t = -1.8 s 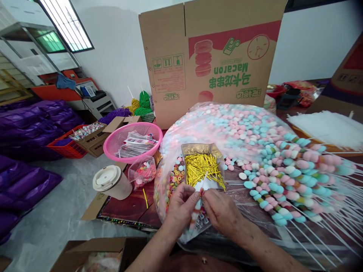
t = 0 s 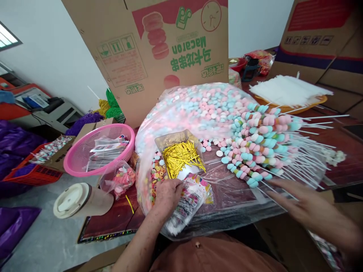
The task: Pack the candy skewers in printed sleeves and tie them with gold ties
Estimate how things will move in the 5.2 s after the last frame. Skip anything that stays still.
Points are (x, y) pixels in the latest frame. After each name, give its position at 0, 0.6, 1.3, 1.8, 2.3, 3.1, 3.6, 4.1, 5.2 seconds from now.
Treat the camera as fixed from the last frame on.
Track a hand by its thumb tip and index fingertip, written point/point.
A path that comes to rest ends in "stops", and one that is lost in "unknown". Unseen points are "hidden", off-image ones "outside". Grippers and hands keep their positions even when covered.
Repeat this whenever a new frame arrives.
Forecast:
pastel candy skewer: hidden (244, 171) (243, 173) (240, 175) (226, 189) (192, 185) (180, 181) (181, 181) (177, 174)
printed clear sleeve: (186, 199) (191, 187) (189, 191) (190, 187) (188, 185) (171, 170) (172, 177) (173, 175) (175, 174)
left hand: (183, 184)/(184, 191) (197, 193)/(193, 199) (186, 191)/(193, 191) (185, 194)/(193, 187) (185, 192)/(193, 185) (177, 162)/(180, 160) (180, 169)/(188, 180) (165, 155)/(170, 155) (182, 167)/(187, 179)
right hand: (270, 191)/(264, 184) (196, 192)/(197, 193) (263, 184)/(262, 187) (264, 190)/(257, 191) (267, 197)/(250, 192) (210, 200)/(208, 208) (195, 199)/(195, 210) (200, 198)/(202, 211) (194, 201)/(197, 214)

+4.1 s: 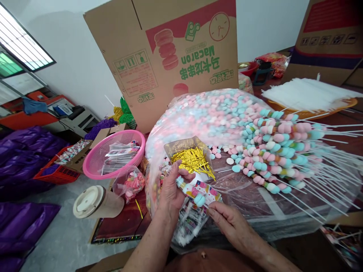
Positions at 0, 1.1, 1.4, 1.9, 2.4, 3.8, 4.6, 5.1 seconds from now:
pastel candy skewer: (190, 190) (186, 183) (187, 178) (180, 189) (181, 181) (181, 190) (195, 214) (179, 234)
printed clear sleeve: (182, 184) (184, 182) (187, 178) (180, 189) (181, 181) (183, 190) (195, 211) (184, 226)
left hand: (174, 163)/(179, 163) (191, 175)/(196, 188) (173, 171)/(181, 171) (167, 166)/(165, 172) (186, 171)/(189, 176) (205, 210)/(207, 216) (201, 193)/(205, 203) (199, 202)/(199, 219)
right hand: (210, 209)/(212, 223) (204, 211)/(207, 226) (208, 208)/(213, 223) (213, 213)/(213, 223) (199, 208)/(206, 223) (205, 197)/(208, 210) (202, 192)/(203, 196) (198, 197)/(192, 192)

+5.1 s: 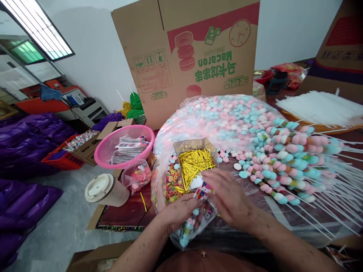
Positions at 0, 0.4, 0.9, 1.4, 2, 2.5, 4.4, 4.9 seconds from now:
pastel candy skewer: (190, 224) (183, 233) (178, 222) (173, 212) (180, 214) (180, 213) (180, 186) (263, 189)
printed clear sleeve: (192, 220) (184, 232) (178, 221) (173, 212) (180, 214) (180, 213) (180, 186) (263, 189)
gold twist tie: hidden hidden hidden (195, 172) (182, 190) (179, 191) (181, 205) hidden
left hand: (208, 200)/(207, 215) (207, 229)/(206, 234) (179, 202)/(182, 205) (176, 188)/(177, 189) (182, 191)/(184, 193) (182, 194)/(185, 202) (183, 201)/(191, 201) (219, 213)/(212, 211)
right hand: (208, 194)/(202, 189) (207, 219)/(205, 221) (197, 167)/(197, 174) (196, 171)/(194, 175) (183, 191)/(191, 200) (181, 196)/(190, 205) (181, 199)/(188, 211) (249, 202)/(244, 196)

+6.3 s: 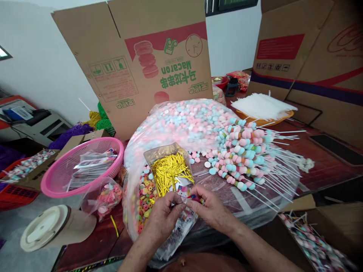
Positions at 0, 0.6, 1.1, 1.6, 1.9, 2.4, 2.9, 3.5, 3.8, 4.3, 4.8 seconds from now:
printed clear sleeve: (181, 204) (184, 200) (179, 197) (174, 197) (174, 202) (154, 202) (148, 201) (152, 192) stops
pastel candy skewer: hidden hidden hidden (213, 189) (203, 200) (187, 206) (169, 209) (167, 201) (166, 204) (164, 206) (167, 201)
left hand: (183, 202)/(181, 209) (181, 200)/(185, 207) (173, 201)/(180, 197) (170, 203)/(177, 202) (177, 203)/(181, 197) (201, 229)/(196, 194) (144, 175)/(153, 176) (156, 186)/(170, 192) (148, 170)/(151, 175) (139, 178)/(155, 184) (153, 174)/(153, 178)
right hand: (186, 202)/(188, 204) (249, 164)/(248, 174) (268, 163)/(265, 163) (252, 187)/(232, 185) (239, 195)/(223, 195) (205, 214)/(203, 222) (192, 218)/(188, 224) (182, 216)/(187, 232) (185, 219)/(179, 222) (177, 223)/(181, 239) (188, 216)/(181, 215)

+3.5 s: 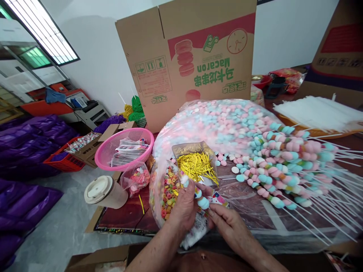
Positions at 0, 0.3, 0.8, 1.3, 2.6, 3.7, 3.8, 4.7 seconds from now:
pastel candy skewer: (195, 193) (193, 196) (192, 197) (195, 193) (193, 196) (194, 193) (194, 193) (185, 180)
left hand: (188, 176)/(199, 185) (180, 161)/(182, 166) (171, 166)/(185, 174) (184, 165)/(182, 169) (177, 166)/(180, 165) (171, 168)/(182, 170) (170, 167)/(183, 171) (194, 180)/(203, 187)
right hand: (208, 210)/(211, 227) (211, 214)/(203, 216) (204, 215)/(206, 231) (213, 212)/(206, 210) (215, 216)/(205, 212) (219, 213)/(209, 202) (220, 212)/(210, 205) (209, 205)/(206, 215)

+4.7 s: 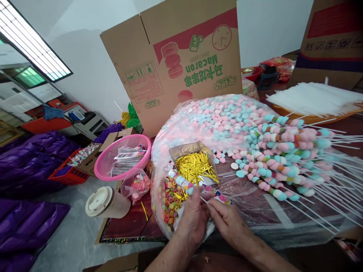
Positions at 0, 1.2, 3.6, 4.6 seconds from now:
printed clear sleeve: (181, 181) (186, 192) hidden (182, 226)
pastel candy skewer: (183, 182) (184, 190) hidden (182, 226)
left hand: (191, 182)/(201, 187) (173, 170)/(183, 178) unknown
right hand: (208, 205)/(207, 216) (212, 213)/(211, 224) (192, 188)/(193, 192) (189, 204)/(189, 187)

